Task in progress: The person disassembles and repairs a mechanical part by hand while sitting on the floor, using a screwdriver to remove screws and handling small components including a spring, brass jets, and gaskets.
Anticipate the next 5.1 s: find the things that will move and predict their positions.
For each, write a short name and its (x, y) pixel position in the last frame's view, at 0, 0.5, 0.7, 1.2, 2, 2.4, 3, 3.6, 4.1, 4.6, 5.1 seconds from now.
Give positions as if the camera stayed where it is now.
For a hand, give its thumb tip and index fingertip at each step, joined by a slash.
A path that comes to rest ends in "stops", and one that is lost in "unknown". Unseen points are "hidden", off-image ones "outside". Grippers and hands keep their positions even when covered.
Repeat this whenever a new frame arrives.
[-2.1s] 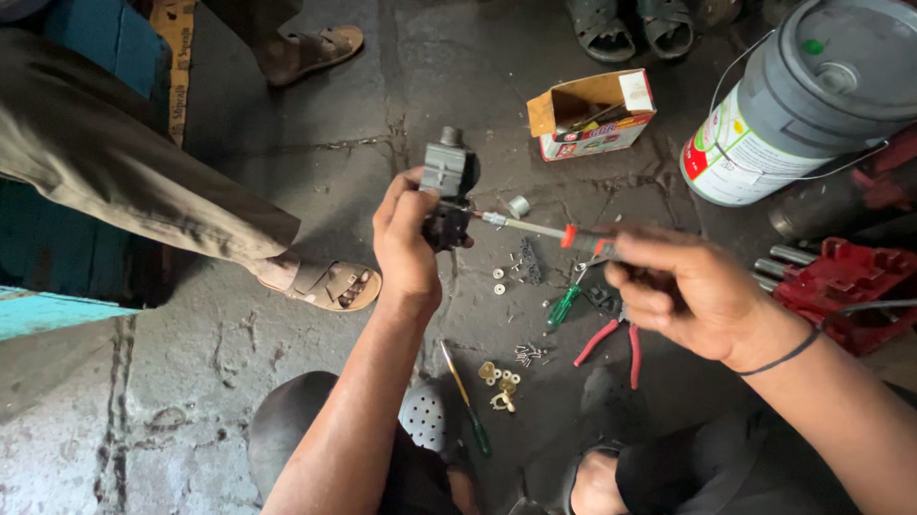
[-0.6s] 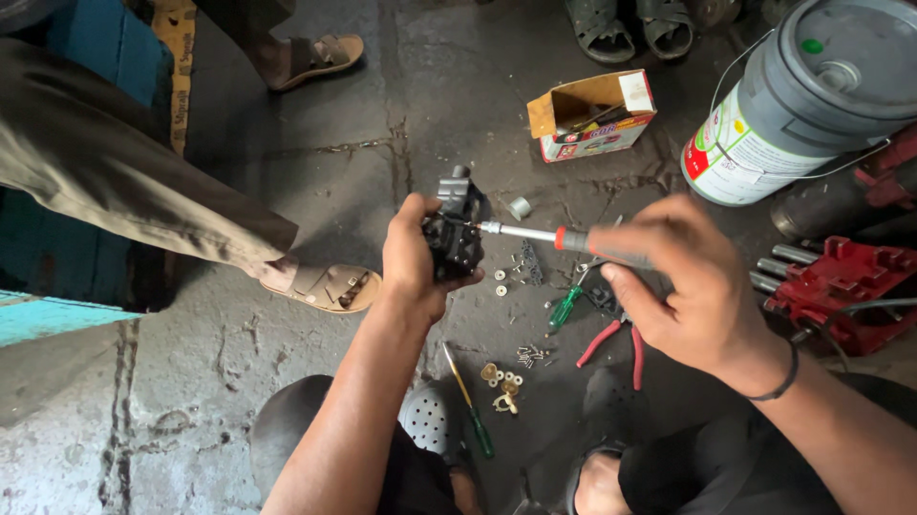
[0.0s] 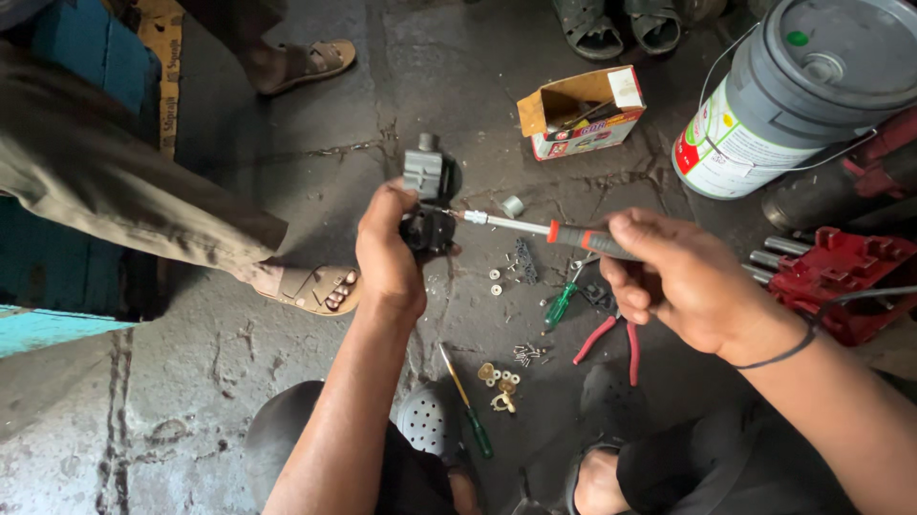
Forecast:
red and grey handled screwdriver: (556, 233) (554, 230) (557, 234) (569, 232) (570, 219) (566, 221) stops
right hand: (617, 221)/(607, 246) (601, 265)/(595, 217) (623, 231)/(599, 239) (621, 254)/(610, 219) (624, 250)/(620, 220) (629, 240)/(623, 201) (623, 250)/(629, 223) (625, 250)/(629, 232) (624, 240)/(623, 221) (619, 248)/(625, 223) (622, 252)/(628, 226)

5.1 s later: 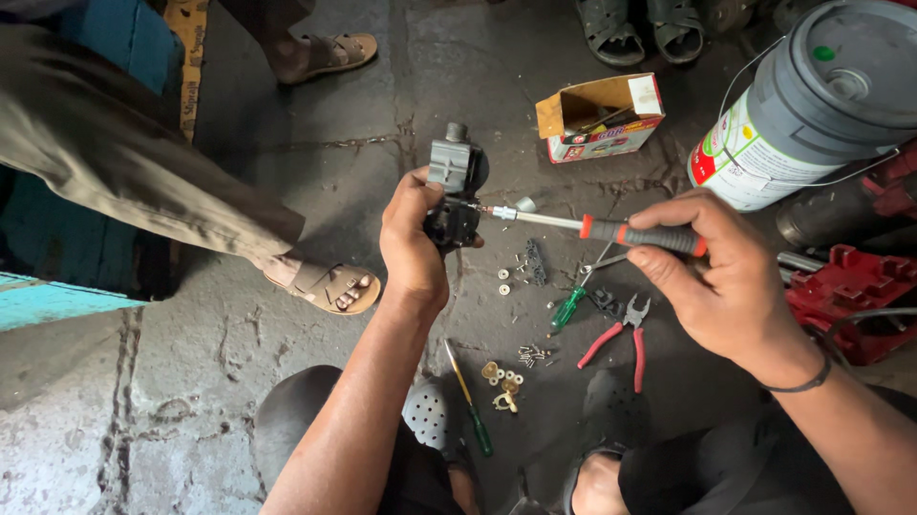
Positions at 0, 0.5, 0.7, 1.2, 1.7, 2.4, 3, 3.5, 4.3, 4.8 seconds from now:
red and grey handled screwdriver: (587, 226) (577, 238) (574, 232) (576, 227) (577, 241) (578, 239) (584, 250) (583, 234) stops
left hand: (427, 188)/(452, 170) (418, 185)/(443, 173) (415, 185)/(442, 172) (416, 186)/(442, 174) (422, 187)/(449, 175) (422, 188)/(452, 178) (438, 193)/(461, 186) (428, 192)/(454, 179) (447, 185)/(459, 175) (441, 185)/(456, 176)
right hand: (643, 254)/(649, 229) (622, 276)/(654, 231) (622, 267)/(650, 230) (631, 260)/(653, 231) (626, 269)/(642, 244) (626, 281)/(648, 231) (622, 271)/(626, 259) (628, 269)/(619, 226) (645, 241)/(611, 237) (636, 271)/(618, 237)

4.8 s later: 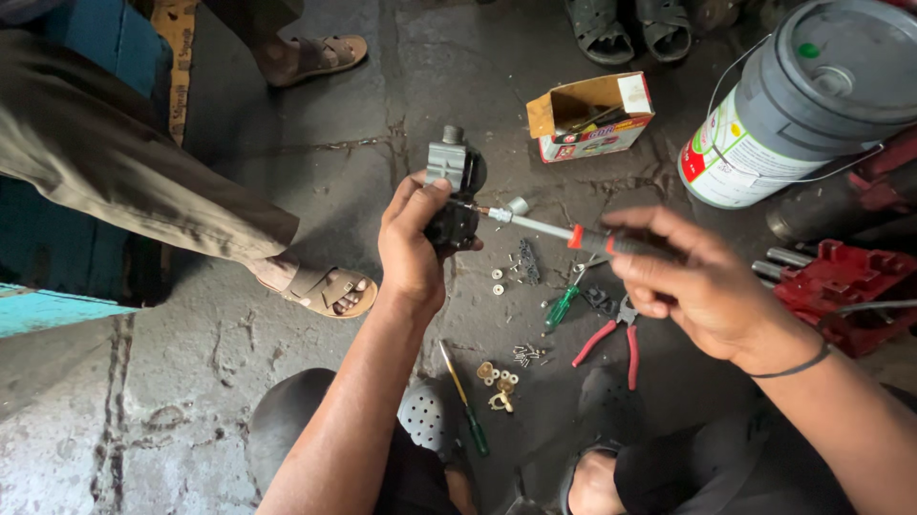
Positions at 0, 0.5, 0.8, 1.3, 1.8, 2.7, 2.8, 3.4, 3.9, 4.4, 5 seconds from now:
black and grey pump head assembly: (451, 190) (459, 192) (462, 192) (464, 192) (468, 195) (550, 246) (550, 246) (550, 250) (547, 247) (541, 244) (496, 232)
red and grey handled screwdriver: (579, 237) (584, 245) (581, 261) (588, 255) (578, 276) (603, 274) (601, 274) (592, 275) (583, 279) (588, 267) (584, 274)
small metal screw: (463, 205) (471, 206) (472, 207) (474, 208) (478, 211) hidden hidden hidden hidden (558, 269) (558, 270)
left hand: (438, 185)/(452, 176) (445, 187)/(458, 177) (451, 187)/(461, 179) (453, 187)/(464, 179) (455, 189)/(466, 180) (557, 254)/(549, 241) (558, 251)/(550, 242) (554, 253)/(549, 244) (552, 243)/(547, 245) (549, 238)/(543, 237) (484, 204)/(501, 218)
right hand: (632, 269)/(614, 236) (614, 278)/(608, 236) (626, 264)/(603, 274) (637, 249)/(606, 265) (603, 287)/(576, 295) (566, 280)/(564, 284) (564, 283)/(562, 282) (559, 294)/(574, 281) (556, 293)/(561, 293) (554, 281)/(566, 273) (561, 277)/(573, 275)

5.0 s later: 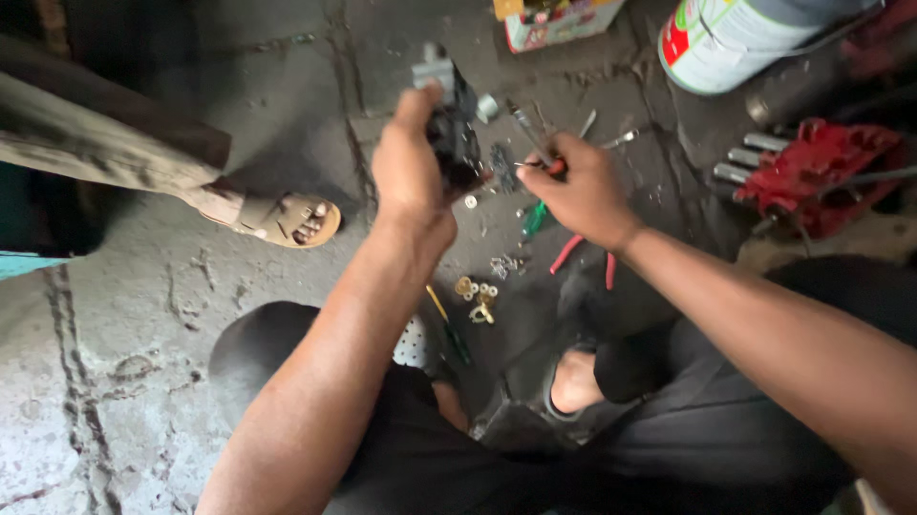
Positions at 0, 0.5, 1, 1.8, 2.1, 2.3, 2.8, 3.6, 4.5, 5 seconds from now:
black and grey pump head assembly: (449, 122) (444, 103) (425, 71) (417, 76) (423, 74) (421, 74) (456, 86) (436, 110) (428, 111) (408, 91)
red and grey handled screwdriver: (553, 166) (527, 261) (529, 216) (550, 170) (545, 182) (545, 179) (562, 202) (556, 172) (560, 137) (548, 154)
left hand: (429, 85)/(453, 105) (407, 51)/(442, 64) (385, 14)/(424, 30) (374, 45)/(417, 61) (382, 49)/(419, 67) (383, 48)/(421, 68) (431, 76)/(458, 61) (416, 85)/(435, 96) (404, 87)/(428, 96) (384, 74)/(404, 71)
right hand: (528, 172)/(541, 169) (516, 268)/(521, 262) (515, 222)/(516, 216) (565, 200)/(536, 142) (554, 205)/(529, 156) (560, 201)/(534, 158) (578, 180)/(535, 216) (558, 195)/(548, 155) (593, 160)/(599, 120) (624, 124)/(592, 167)

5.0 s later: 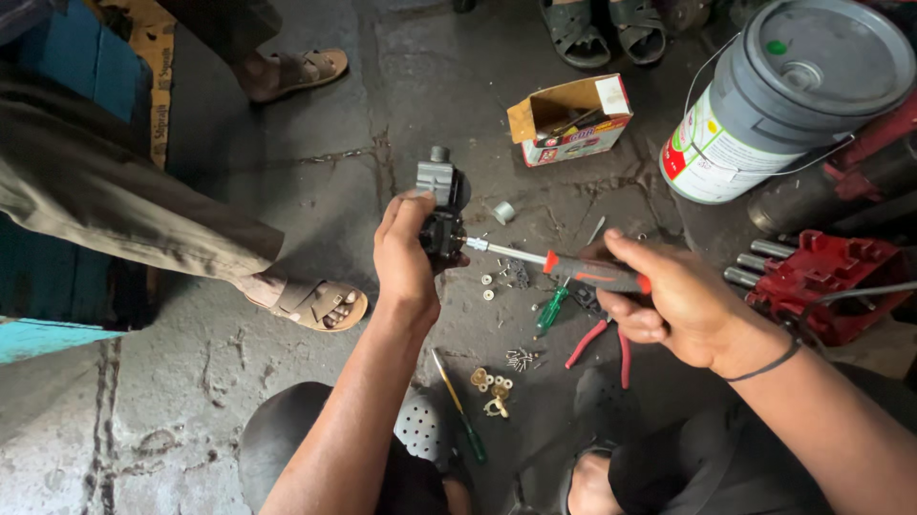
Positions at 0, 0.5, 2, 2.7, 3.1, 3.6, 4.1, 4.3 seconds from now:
red and grey handled screwdriver: (552, 262) (563, 233) (568, 241) (566, 235) (565, 254) (568, 243) (564, 235) (562, 260)
left hand: (422, 197)/(438, 194) (433, 200)/(451, 204) stops
right hand: (614, 242)/(590, 274) (612, 252)/(613, 232) (622, 240)/(623, 223) (620, 245)/(617, 229) (620, 244)/(611, 258) (629, 229)/(614, 229) (622, 244)/(618, 226) (610, 244)/(609, 267)

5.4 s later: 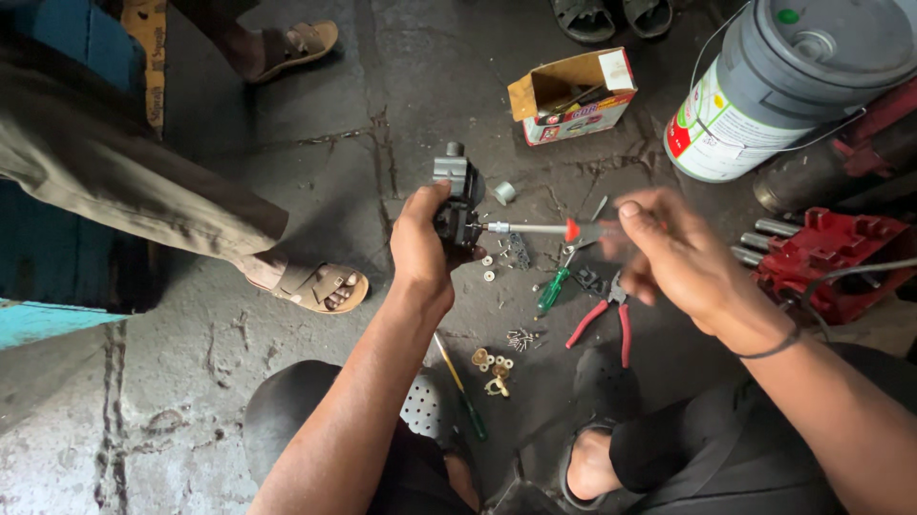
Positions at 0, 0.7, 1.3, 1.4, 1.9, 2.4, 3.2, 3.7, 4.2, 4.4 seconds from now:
black and grey pump head assembly: (456, 203) (457, 202) (454, 203) (456, 202) (464, 188) (462, 189) (464, 191) (547, 217) stops
red and grey handled screwdriver: (573, 230) (573, 238) (571, 228) (574, 218) (587, 217) (585, 227) (618, 228) (608, 258) (603, 257) (596, 261)
left hand: (440, 185)/(456, 192) (443, 181)/(458, 189) (439, 182)/(459, 192) (440, 181)/(462, 194) (467, 186)/(470, 178) (475, 206)/(471, 191) (477, 210)/(473, 195) (544, 215)/(546, 201) (552, 231)/(546, 212) (554, 231)/(545, 212)
right hand: (626, 214)/(614, 222) (645, 226)/(630, 236) (647, 208)/(631, 226) (644, 215)/(638, 200) (653, 227)/(648, 214) (644, 231)/(640, 212) (676, 228)/(688, 172) (572, 260)/(576, 280) (562, 276)/(569, 271) (556, 279)/(569, 266)

